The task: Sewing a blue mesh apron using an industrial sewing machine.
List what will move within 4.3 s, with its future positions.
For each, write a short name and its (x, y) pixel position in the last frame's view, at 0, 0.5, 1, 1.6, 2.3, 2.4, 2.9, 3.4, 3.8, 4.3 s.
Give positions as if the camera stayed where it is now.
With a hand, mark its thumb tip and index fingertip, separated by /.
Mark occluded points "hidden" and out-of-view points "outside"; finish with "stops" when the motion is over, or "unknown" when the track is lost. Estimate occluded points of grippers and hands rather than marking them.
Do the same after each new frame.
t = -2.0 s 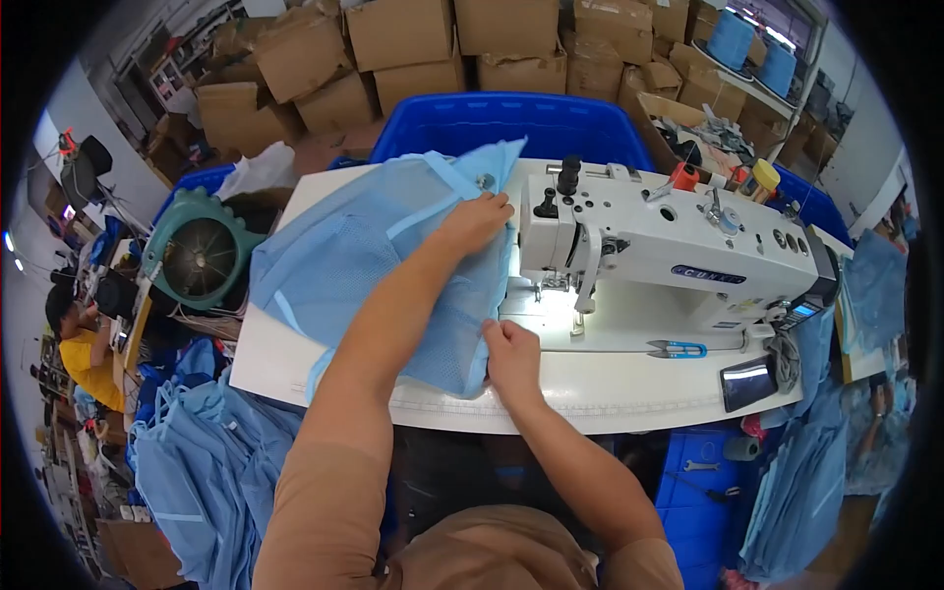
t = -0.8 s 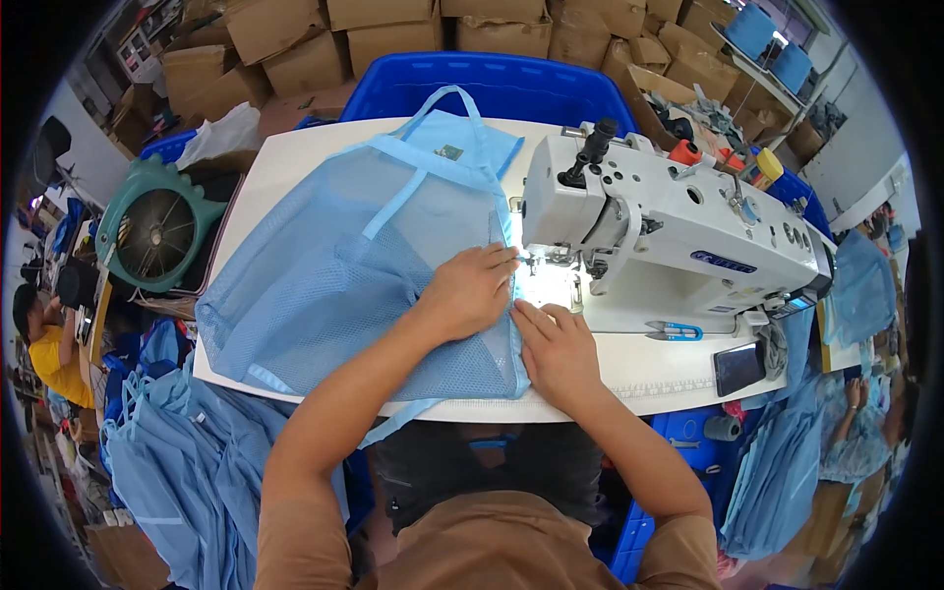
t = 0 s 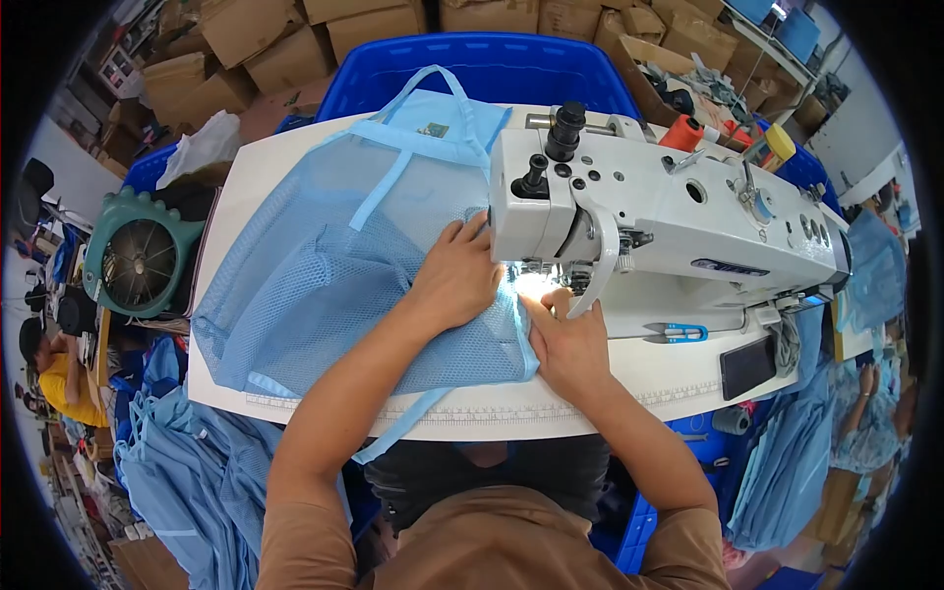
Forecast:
blue mesh apron: (369, 261) (367, 267) (367, 268) (371, 281) (366, 273) (363, 275) (362, 272) (361, 269) (364, 270) (369, 273)
left hand: (496, 272)/(497, 252) (496, 271)/(500, 253) (496, 271)/(499, 250) (511, 359)/(510, 343) (501, 289)/(503, 276) (509, 295)/(513, 282) (512, 298)/(515, 289) (515, 295)/(516, 286) (515, 293)/(510, 288) (506, 309)/(507, 300)
right hand: (538, 325)/(525, 300) (535, 332)/(526, 303) (537, 329)/(529, 299) (544, 299)/(549, 284) (518, 302)/(538, 301) (519, 301)/(540, 301) (532, 300)/(547, 296) (533, 297)/(547, 290) (538, 303)/(546, 295) (527, 302)/(534, 300)

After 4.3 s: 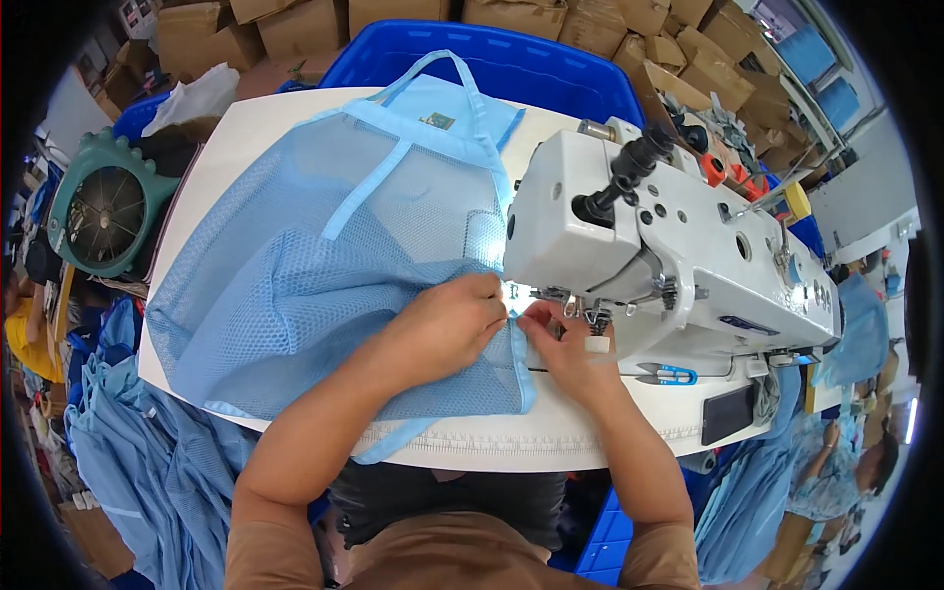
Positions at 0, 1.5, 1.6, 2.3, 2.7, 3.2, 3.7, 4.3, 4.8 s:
left hand: (500, 329)/(502, 319) (497, 333)/(502, 319) (497, 333)/(503, 319) (499, 329)/(499, 321) (497, 323)/(501, 310) (498, 328)/(495, 309) (502, 318)/(483, 299) (503, 313)/(488, 303) (500, 322)/(480, 304)
right hand: (522, 323)/(529, 321) (528, 330)/(533, 317) (528, 328)/(534, 315) (544, 333)/(550, 322) (543, 325)/(544, 323) (537, 332)/(535, 327) (531, 320)/(527, 309) (509, 319)/(507, 331) (529, 326)/(521, 323)

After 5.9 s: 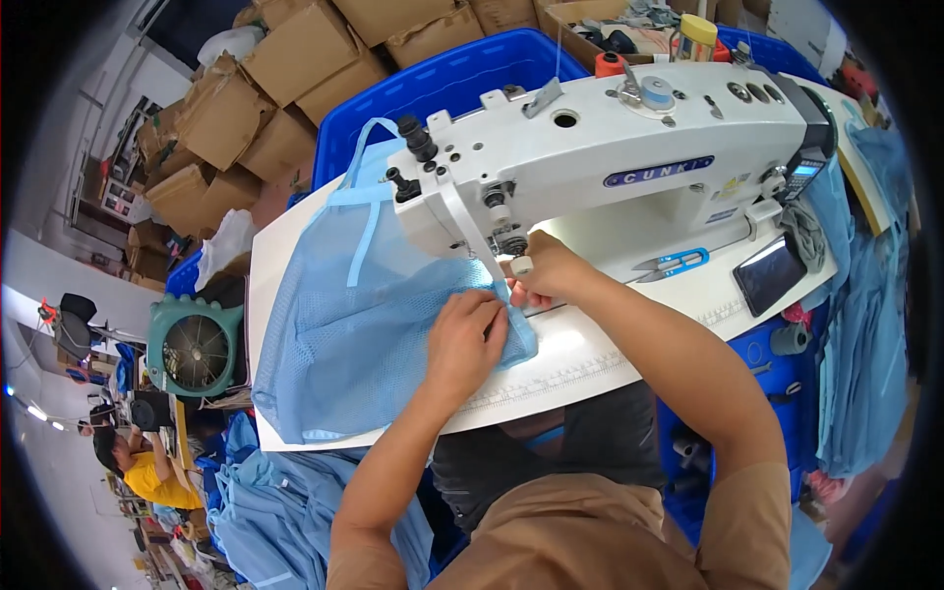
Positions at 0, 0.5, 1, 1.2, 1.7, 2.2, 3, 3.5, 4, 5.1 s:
left hand: (499, 313)/(498, 306) (500, 313)/(502, 301) (524, 310)/(496, 296) (510, 297)/(488, 292) (502, 304)/(480, 302) (483, 302)/(475, 294) (488, 310)/(481, 310) (486, 321)/(483, 316) (514, 352)/(495, 319) (450, 317)/(455, 296)
right hand: (510, 277)/(515, 290) (507, 280)/(512, 282) (516, 276)/(524, 284) (525, 274)/(521, 270) (514, 283)/(500, 276) (517, 282)/(496, 276) (524, 276)/(521, 273) (510, 286)/(523, 299) (510, 298)/(524, 315) (496, 281)/(493, 277)

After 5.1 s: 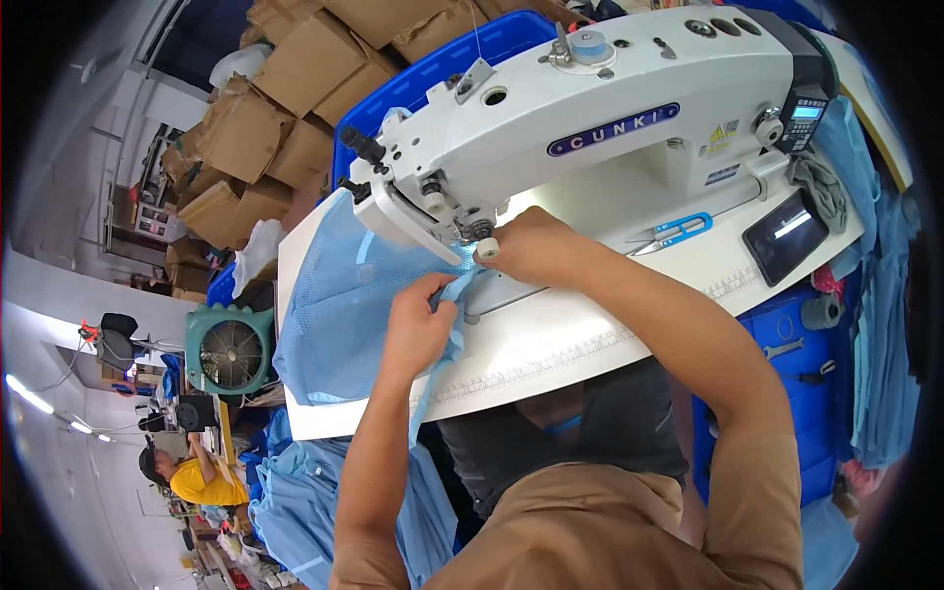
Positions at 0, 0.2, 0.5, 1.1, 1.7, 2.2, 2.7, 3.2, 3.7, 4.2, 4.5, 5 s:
blue mesh apron: (363, 289) (358, 287) (366, 283) (370, 288) (374, 287) (372, 286) (370, 288) (372, 288) (369, 286) (369, 281) (322, 314) (309, 355)
left hand: (446, 303)/(452, 283) (448, 301)/(454, 283) (455, 302)/(460, 284) (506, 298)/(488, 293) (497, 286)/(483, 282) (486, 270)/(481, 263) (487, 268)/(479, 266) (487, 267)/(480, 257) (480, 272)/(478, 262) (468, 278)/(474, 263) (399, 302)/(402, 293) (343, 296)/(342, 287)
right hand: (489, 265)/(488, 261) (495, 266)/(496, 264) (498, 263)/(484, 263) (519, 268)/(513, 257) (510, 266)/(524, 258) (507, 265)/(526, 256) (516, 253)/(524, 248) (509, 263)/(517, 251) (517, 260)/(522, 249) (516, 272)/(524, 264) (492, 294)/(490, 282) (374, 299)/(375, 310)

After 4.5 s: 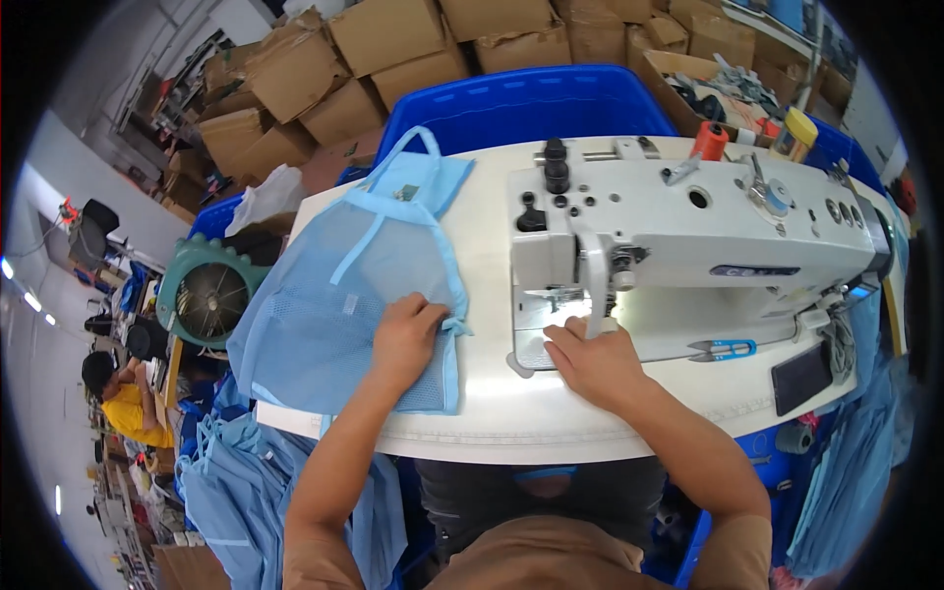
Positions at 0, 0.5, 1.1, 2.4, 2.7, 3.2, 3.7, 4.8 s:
blue mesh apron: (351, 304) (329, 351) (324, 383) (333, 380) (331, 381) (329, 383) (326, 385) (318, 399)
left hand: (443, 323)/(449, 314) (397, 301)/(397, 289) (390, 377)/(385, 362) (388, 372)/(392, 374) (387, 369)/(397, 372) (395, 358)/(398, 372) (404, 369)/(399, 372) (415, 353)/(402, 353)
right hand: (552, 352)/(551, 339) (430, 316)/(422, 326) (423, 343)/(414, 330) (414, 360)/(416, 358) (412, 362)/(415, 360) (411, 364)/(415, 357) (415, 367)/(415, 355) (439, 359)/(442, 349)

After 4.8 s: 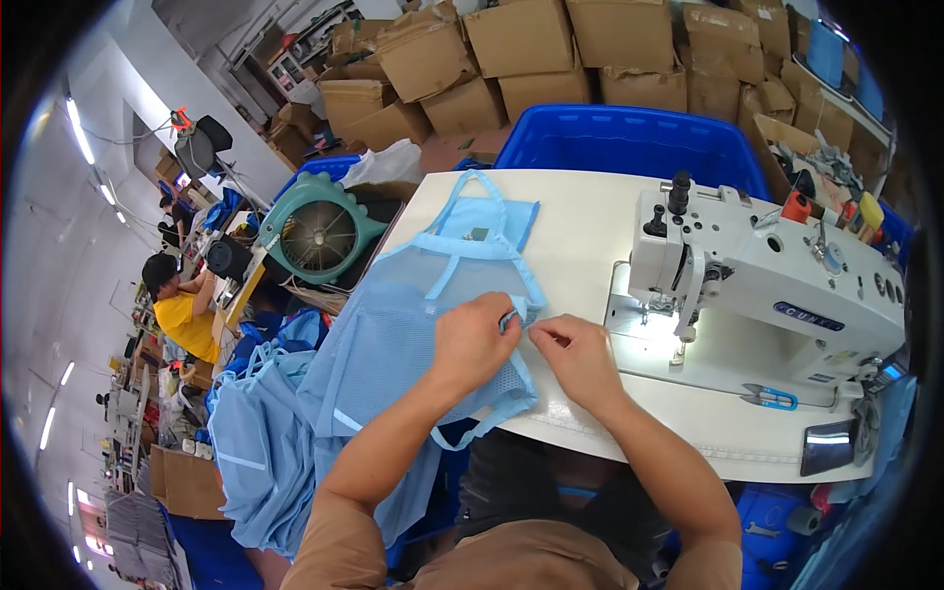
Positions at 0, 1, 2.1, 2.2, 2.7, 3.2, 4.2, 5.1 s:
blue mesh apron: (413, 339) (429, 342) (446, 333) (451, 333) (449, 327) stops
left hand: (514, 323)/(502, 320) (576, 326)/(569, 314) (549, 289)/(556, 284) (562, 286)/(569, 283) (557, 294)/(555, 295) (559, 297)/(551, 298) (557, 309)/(561, 292) (556, 305)/(560, 296)
right hand: (534, 333)/(537, 327) (589, 296)/(586, 315) (567, 311)/(565, 321) (571, 312)/(566, 318) (563, 310)/(567, 324) (562, 311)/(562, 325) (562, 312)/(565, 332) (570, 304)/(579, 292)

